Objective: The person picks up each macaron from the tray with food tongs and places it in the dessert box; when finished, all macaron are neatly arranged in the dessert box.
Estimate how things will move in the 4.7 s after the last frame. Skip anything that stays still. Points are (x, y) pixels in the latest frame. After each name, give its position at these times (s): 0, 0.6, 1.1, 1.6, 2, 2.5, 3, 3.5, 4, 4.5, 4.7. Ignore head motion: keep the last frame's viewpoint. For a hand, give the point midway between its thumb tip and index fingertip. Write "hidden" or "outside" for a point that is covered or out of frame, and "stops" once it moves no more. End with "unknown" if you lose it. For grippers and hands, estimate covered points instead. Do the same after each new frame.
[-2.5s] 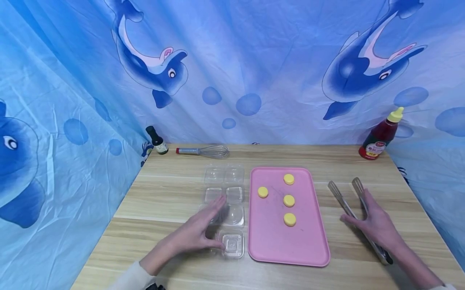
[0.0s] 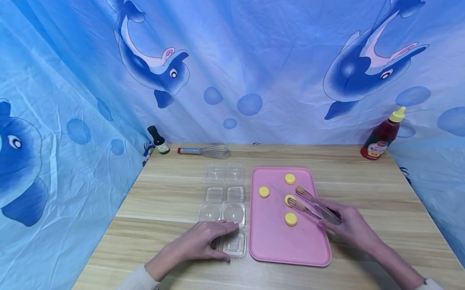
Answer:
metal food tongs: (327, 214) (327, 217) (328, 216) (317, 217) (297, 230) (280, 240) (275, 241) (276, 241) (275, 241) (281, 240) (284, 236)
yellow macaron: (290, 201) (290, 200) (290, 200) (275, 202) (254, 220) (237, 239) stops
right hand: (314, 213) (311, 214) (312, 214) (298, 216) (277, 229) (261, 245) (255, 247) (255, 246) (255, 246) (259, 244) (265, 239)

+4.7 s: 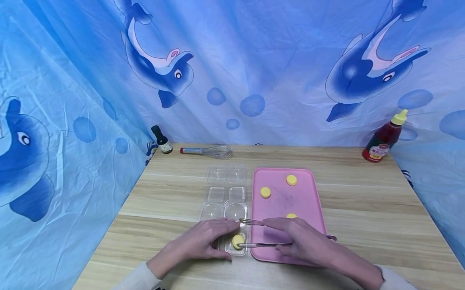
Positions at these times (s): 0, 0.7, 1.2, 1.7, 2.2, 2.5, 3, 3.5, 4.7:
metal food tongs: (286, 235) (305, 223) (306, 209) (303, 203) (302, 202) (302, 202) (302, 202) (300, 199) (274, 193)
yellow macaron: (265, 193) (265, 193) (265, 193) (265, 193) (265, 193) (265, 193) (266, 192) (264, 191) (239, 188)
left hand: (231, 246) (230, 234) (226, 200) (229, 189) (231, 191) stops
right hand: (266, 238) (283, 221) (288, 204) (285, 200) (282, 200) (282, 201) (284, 200) (279, 198) (256, 194)

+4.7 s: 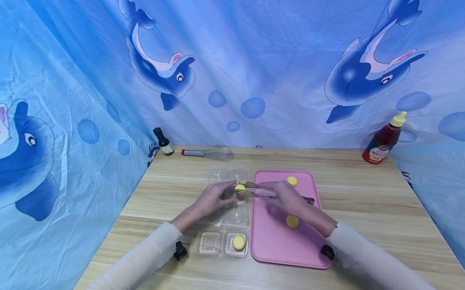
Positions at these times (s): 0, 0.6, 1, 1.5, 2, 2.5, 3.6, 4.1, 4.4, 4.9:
metal food tongs: (275, 193) (270, 194) (270, 193) (271, 194) (279, 191) (297, 187) (324, 192) stops
left hand: (232, 192) (232, 192) (232, 193) (232, 193) (232, 192) (220, 181) (208, 191) stops
right hand: (257, 195) (253, 195) (253, 195) (252, 196) (260, 190) (274, 184) (307, 189) stops

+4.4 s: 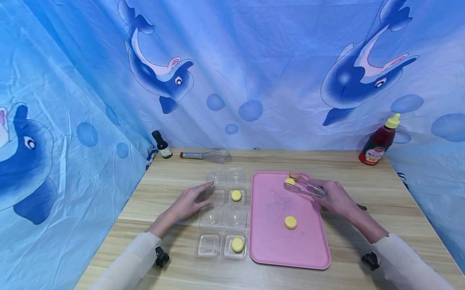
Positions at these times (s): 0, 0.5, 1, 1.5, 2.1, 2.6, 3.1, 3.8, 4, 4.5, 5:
metal food tongs: (324, 194) (324, 193) (324, 192) (313, 189) (277, 186) (251, 190) (246, 191) stops
yellow macaron: (290, 183) (290, 183) (289, 182) (278, 181) (244, 181) (219, 188) (215, 191) (217, 195) stops
right hand: (308, 191) (307, 192) (307, 190) (296, 187) (259, 186) (234, 190) (230, 192) stops

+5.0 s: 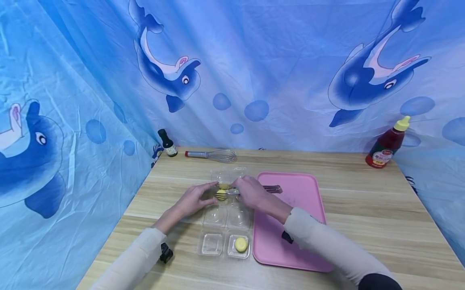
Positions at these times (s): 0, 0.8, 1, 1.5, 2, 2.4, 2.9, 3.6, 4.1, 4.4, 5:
metal food tongs: (248, 191) (270, 184) (289, 189) (325, 211) (338, 225) (342, 231) (343, 233) (342, 233) (341, 232) (334, 228) (289, 228)
yellow macaron: (295, 224) (295, 224) (295, 224) (295, 224) (295, 224) (295, 224) (295, 224) (295, 225) (295, 224) (288, 222) (247, 230)
left hand: (213, 194) (213, 193) (213, 193) (210, 191) (206, 213) (206, 234) (205, 244) stops
right hand: (232, 193) (250, 186) (267, 188) (304, 212) (315, 226) (318, 233) (320, 234) (316, 235) (317, 234) (312, 230) (270, 231)

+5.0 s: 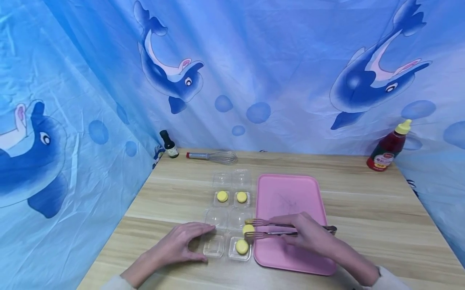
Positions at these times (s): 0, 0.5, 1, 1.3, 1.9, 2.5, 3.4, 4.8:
metal food tongs: (291, 230) (259, 234) (250, 237) (249, 237) (251, 237) (284, 220) (365, 212) (372, 221)
yellow macaron: (248, 231) (220, 240) (212, 244) (212, 246) (216, 247) stops
left hand: (206, 247) (206, 247) (207, 247) (207, 247) (206, 247) (207, 247) (206, 240) (212, 191)
right hand: (271, 233) (241, 240) (231, 242) (231, 241) (232, 240) (265, 218) (357, 204) (329, 182)

